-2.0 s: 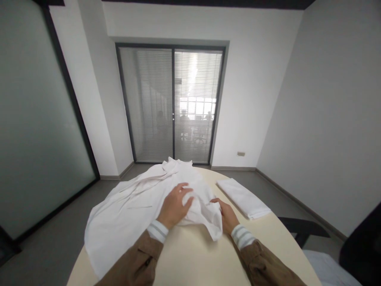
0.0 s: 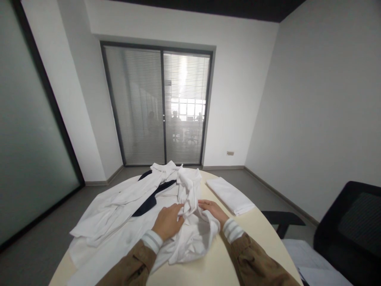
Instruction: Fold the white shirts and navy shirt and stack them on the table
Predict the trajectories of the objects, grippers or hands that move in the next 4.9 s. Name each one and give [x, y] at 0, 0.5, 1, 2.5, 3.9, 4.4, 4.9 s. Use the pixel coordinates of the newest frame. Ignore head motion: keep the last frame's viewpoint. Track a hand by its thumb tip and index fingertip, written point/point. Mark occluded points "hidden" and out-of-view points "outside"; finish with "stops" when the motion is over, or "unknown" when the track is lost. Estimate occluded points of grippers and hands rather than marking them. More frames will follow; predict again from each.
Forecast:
white long-sleeved shirt: [188, 218] [186, 216] [190, 218] [177, 211] [187, 212] [185, 213] [187, 217]
right hand: [199, 205]/[197, 202] [207, 201]/[208, 203] [204, 197]/[200, 197] [205, 184]/[206, 172] [189, 219]/[189, 208] [201, 206]/[198, 205] [212, 203]/[221, 185]

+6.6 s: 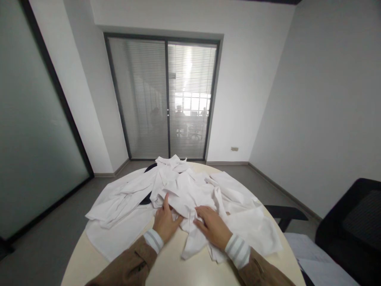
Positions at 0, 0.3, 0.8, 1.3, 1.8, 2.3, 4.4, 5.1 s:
white long-sleeved shirt: [193, 204] [194, 205] [193, 210] [189, 220] [190, 220] [192, 215] [188, 223] [188, 225]
right hand: [194, 225]/[193, 213] [208, 198]/[208, 208] [205, 202]/[205, 212] [209, 285]/[218, 279] [218, 200]/[216, 194] [212, 186]/[215, 186] [209, 264]/[193, 211] [213, 232]/[212, 217]

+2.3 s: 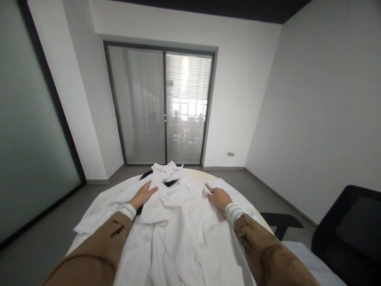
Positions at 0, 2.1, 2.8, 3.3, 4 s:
white long-sleeved shirt: [188, 226] [183, 235] [183, 237] [184, 234] [188, 235]
right hand: [208, 195]/[211, 194] [204, 281]/[188, 222] [209, 245]/[208, 228] outside [204, 244]/[203, 228]

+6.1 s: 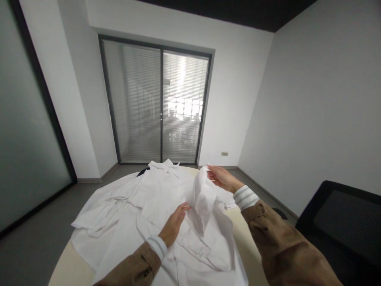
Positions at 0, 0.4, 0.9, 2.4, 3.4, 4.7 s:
white long-sleeved shirt: [189, 226] [188, 226] [192, 225] [193, 228] [185, 216] [189, 227]
left hand: [184, 211]/[188, 204] [184, 206]/[177, 195] [189, 212]/[173, 197] [179, 209]/[176, 217] [170, 207]/[173, 205] [198, 249]/[197, 233]
right hand: [207, 167]/[207, 170] [211, 195]/[209, 189] [219, 200]/[217, 196] [228, 206]/[223, 195] [214, 179]/[214, 182] [220, 207]/[218, 209]

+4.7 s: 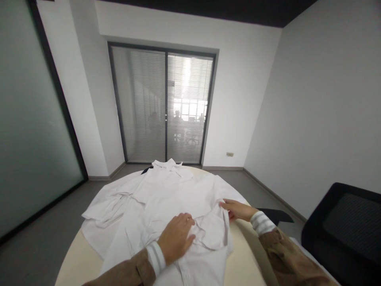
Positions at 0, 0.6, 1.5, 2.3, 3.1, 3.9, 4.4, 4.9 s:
white long-sleeved shirt: [188, 222] [184, 219] [182, 221] [185, 227] [184, 225] [181, 218] stops
left hand: [194, 242]/[195, 228] [190, 223]/[187, 229] [189, 224]/[184, 231] [195, 253]/[199, 250] unknown
right hand: [218, 204]/[217, 206] [217, 210]/[212, 198] [220, 229]/[221, 221] [240, 225]/[248, 235] [218, 186]/[224, 192] [212, 184]/[209, 180] [214, 186]/[214, 175] [193, 190]/[194, 182]

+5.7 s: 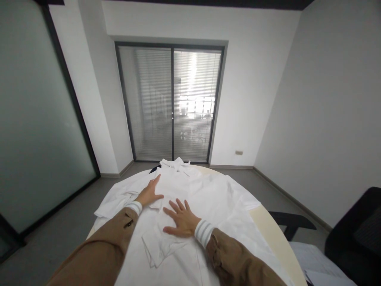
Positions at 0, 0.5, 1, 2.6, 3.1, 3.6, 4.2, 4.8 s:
white long-sleeved shirt: [193, 222] [191, 221] [190, 217] [200, 213] [201, 213] [203, 216] [205, 219] [207, 222]
left hand: [161, 195]/[160, 175] [160, 189]/[159, 177] [157, 184]/[157, 175] [179, 189]/[181, 175] [164, 218]/[165, 208] [185, 215]/[184, 208] [185, 234]/[194, 236] [194, 246]/[199, 242]
right hand: [164, 229]/[164, 205] [168, 202]/[170, 188] [169, 195]/[174, 183] [182, 183]/[175, 183] [176, 187]/[175, 187] [180, 187]/[181, 184] [185, 195]/[189, 183] [187, 193]/[187, 186]

